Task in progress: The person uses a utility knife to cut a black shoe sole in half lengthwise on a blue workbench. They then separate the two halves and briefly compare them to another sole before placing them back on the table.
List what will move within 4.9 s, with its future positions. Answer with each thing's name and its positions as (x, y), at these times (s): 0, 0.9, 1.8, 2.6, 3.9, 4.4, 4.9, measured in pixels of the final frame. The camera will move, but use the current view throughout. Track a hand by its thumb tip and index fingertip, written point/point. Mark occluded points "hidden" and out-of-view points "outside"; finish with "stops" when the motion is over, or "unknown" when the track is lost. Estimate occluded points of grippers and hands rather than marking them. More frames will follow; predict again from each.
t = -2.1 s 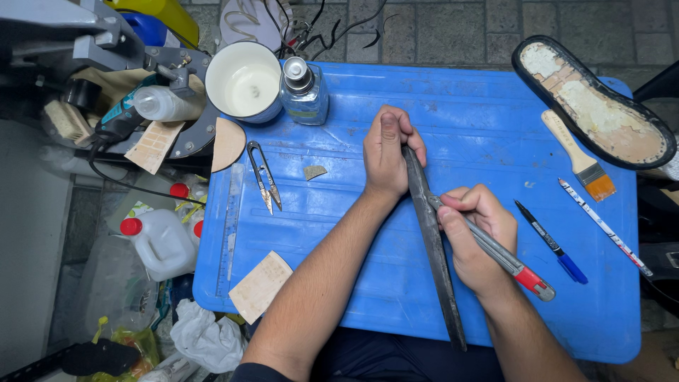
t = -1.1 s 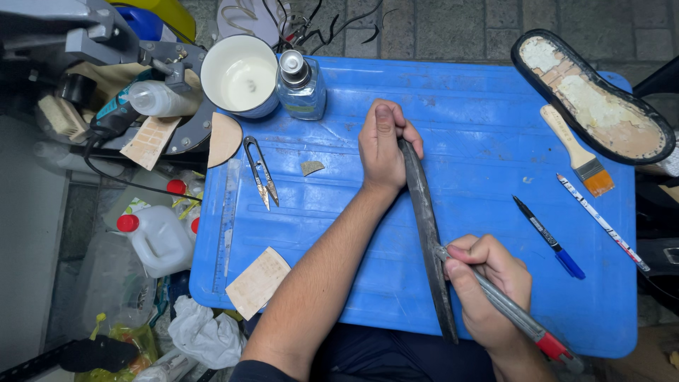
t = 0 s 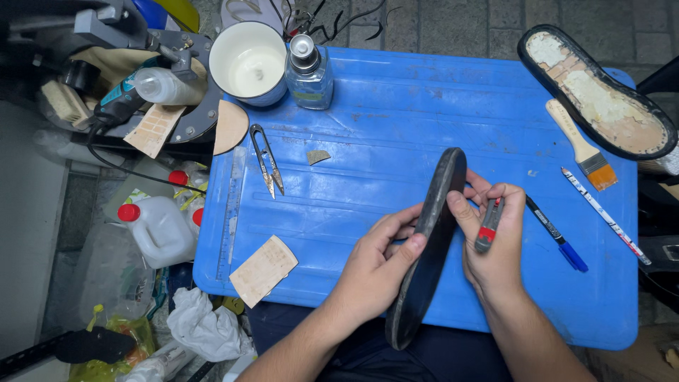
black shoe sole: (428, 249) (441, 238) (428, 213) (417, 220) (454, 198) (461, 193) (446, 203)
grey and red utility knife: (491, 221) (498, 190) (507, 200) (478, 214) (513, 216) (524, 210) (534, 212)
left hand: (423, 240)/(426, 206) (405, 218)/(421, 206) (412, 206)/(412, 199) (405, 189)/(395, 197) (474, 339)/(493, 314) (400, 266)/(414, 235) (401, 78)/(431, 116)
right hand: (455, 198)/(487, 192) (454, 174)/(504, 171) (463, 176)/(515, 172) (452, 184)/(487, 190) (473, 221)/(489, 192) (489, 206)/(499, 183) (505, 187)/(493, 174)

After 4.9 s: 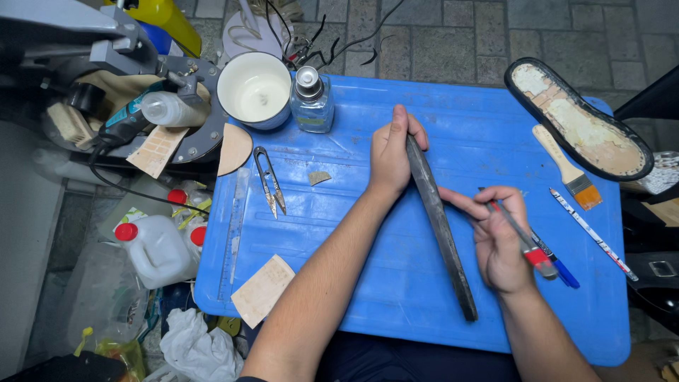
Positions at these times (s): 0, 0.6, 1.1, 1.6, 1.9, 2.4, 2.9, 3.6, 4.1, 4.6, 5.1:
grey and red utility knife: (522, 236) (493, 201) (486, 202) (484, 215) (487, 218) (493, 223) (510, 200) (517, 231) (525, 234) (515, 230) (504, 229)
left hand: (397, 107)/(424, 143) (378, 112)/(416, 149) (380, 113)/(419, 151) (385, 112)/(418, 152) (387, 112)/(419, 152) (390, 112)/(421, 149) (394, 115)/(420, 149) (399, 116)/(421, 149) (403, 118)/(424, 149) (409, 114)/(424, 146) (415, 123)/(419, 155)
right hand: (494, 212)/(483, 198) (455, 175)/(443, 169) (447, 173)/(437, 168) (446, 183)/(439, 180) (447, 186)/(441, 185) (451, 193)/(446, 194) (508, 157)/(497, 207) (503, 190)/(490, 234) (510, 193)/(496, 238) (502, 199)/(486, 218) (448, 193)/(453, 201)

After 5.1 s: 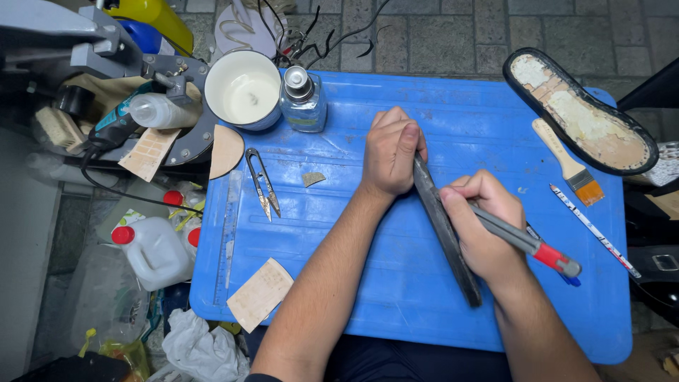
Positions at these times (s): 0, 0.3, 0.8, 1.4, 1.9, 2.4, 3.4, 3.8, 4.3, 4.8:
black shoe sole: (441, 223) (433, 216) (435, 217) (434, 218) (433, 220) (435, 220) (417, 228) (450, 243) (478, 207) (482, 209)
grey and red utility knife: (507, 231) (514, 245) (501, 218) (510, 239) (503, 217) (503, 213) (547, 228) (503, 218) (542, 215) (544, 227)
left hand: (411, 123)/(417, 156) (399, 119)/(409, 150) (402, 122)/(413, 152) (406, 120)/(412, 152) (404, 122)/(412, 154) (407, 122)/(411, 154) (414, 124)/(418, 160) (440, 139)/(454, 154) (462, 184)/(467, 190) (447, 186)/(451, 189)
right hand: (448, 194)/(454, 202) (457, 201)/(466, 207) (439, 184)/(448, 186) (440, 205)/(452, 210) (439, 185)/(451, 188) (435, 188)/(448, 192) (509, 191)/(486, 180) (464, 181)/(477, 183) (532, 171)/(535, 186) (545, 176)/(542, 193)

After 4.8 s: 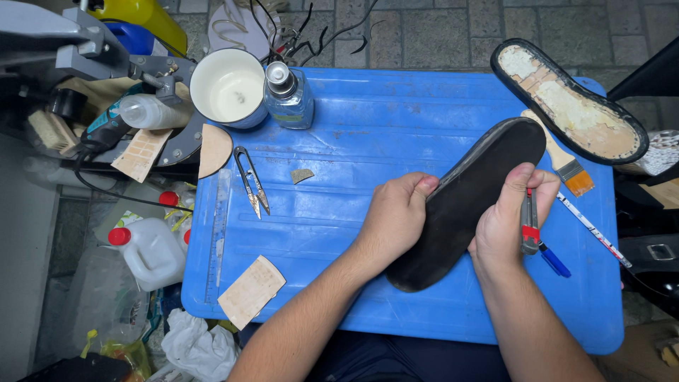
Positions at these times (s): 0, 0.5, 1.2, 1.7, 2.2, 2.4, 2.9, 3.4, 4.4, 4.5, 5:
black shoe sole: (467, 202) (466, 199) (443, 219) (436, 230) (432, 226) (439, 221) (410, 242) (401, 241) (402, 205) (400, 197) (398, 195)
grey and red utility knife: (529, 218) (530, 211) (510, 208) (503, 215) (502, 201) (528, 210) (498, 254) (482, 225) (478, 252) (480, 257) (463, 258)
left hand: (430, 180)/(436, 183) (455, 178)/(456, 179) (446, 199)/(431, 205) (431, 194)/(429, 201) (430, 184)/(425, 189) (388, 245)/(383, 224) (368, 204)/(365, 183) (424, 154)/(407, 161) (450, 185)/(431, 175) (447, 182)/(424, 163) (445, 177)/(427, 173)
right hand: (528, 167)/(527, 184) (527, 160)/(526, 176) (498, 162)/(514, 174) (486, 164)/(505, 179) (485, 158)/(511, 170) (513, 158)/(536, 175) (440, 228)/(469, 228) (430, 209)/(452, 201) (446, 222)/(461, 209) (444, 226)/(456, 212) (432, 218)/(442, 212)

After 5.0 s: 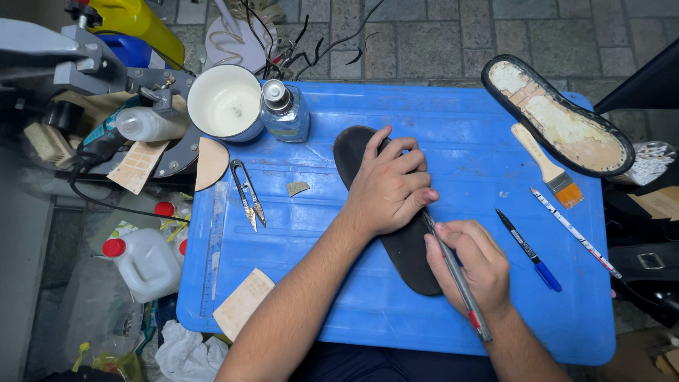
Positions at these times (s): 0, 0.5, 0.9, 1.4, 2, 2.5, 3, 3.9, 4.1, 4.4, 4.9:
black shoe sole: (395, 212) (393, 212) (394, 212) (397, 211) (395, 208) (386, 197) (387, 244) (396, 245) stops
grey and red utility knife: (458, 276) (460, 276) (462, 287) (477, 303) (482, 313) (496, 238) (462, 213) (469, 209) (467, 212) (466, 221) (471, 227)
left hand: (440, 196)/(423, 191) (439, 192)/(424, 190) (441, 193)/(426, 190) (442, 193)/(426, 190) (436, 188)/(419, 185) (415, 204)/(380, 186) (413, 176)/(406, 155) (379, 127)/(418, 149) (383, 126)/(419, 154) stops
right hand: (428, 236)/(438, 231) (426, 239)/(436, 233) (431, 246)/(441, 246) (439, 259)/(450, 259) (449, 267)/(461, 265) (464, 209)/(482, 195) (420, 197)/(445, 176) (435, 178)/(431, 172) (434, 179)/(430, 174) (434, 186)/(431, 182) (443, 193)/(441, 187)

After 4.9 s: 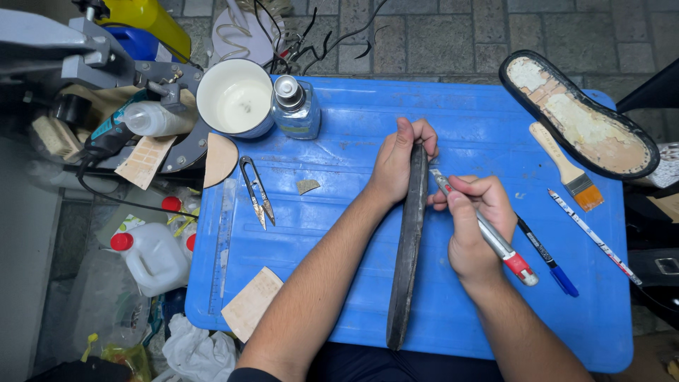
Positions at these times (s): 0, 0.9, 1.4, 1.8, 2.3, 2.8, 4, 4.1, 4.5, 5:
black shoe sole: (408, 244) (410, 246) (410, 247) (411, 248) (410, 248) (410, 250) (424, 251) stops
grey and red utility knife: (485, 228) (478, 223) (496, 219) (479, 213) (477, 234) (484, 260) (500, 196) (499, 203) (494, 222) (497, 222)
left hand: (397, 120)/(429, 154) (402, 120)/(429, 154) (397, 122)/(429, 154) (400, 122)/(431, 127) (399, 121)/(425, 128) (402, 123)/(425, 130) stops
right hand: (456, 192)/(454, 186) (446, 187)/(444, 185) (466, 189)/(460, 179) (444, 175)/(445, 175) (441, 194)/(441, 196) (442, 225)/(443, 225) (525, 154)/(494, 180) (524, 157)/(489, 194) (502, 172)/(479, 209) (500, 175)/(486, 212)

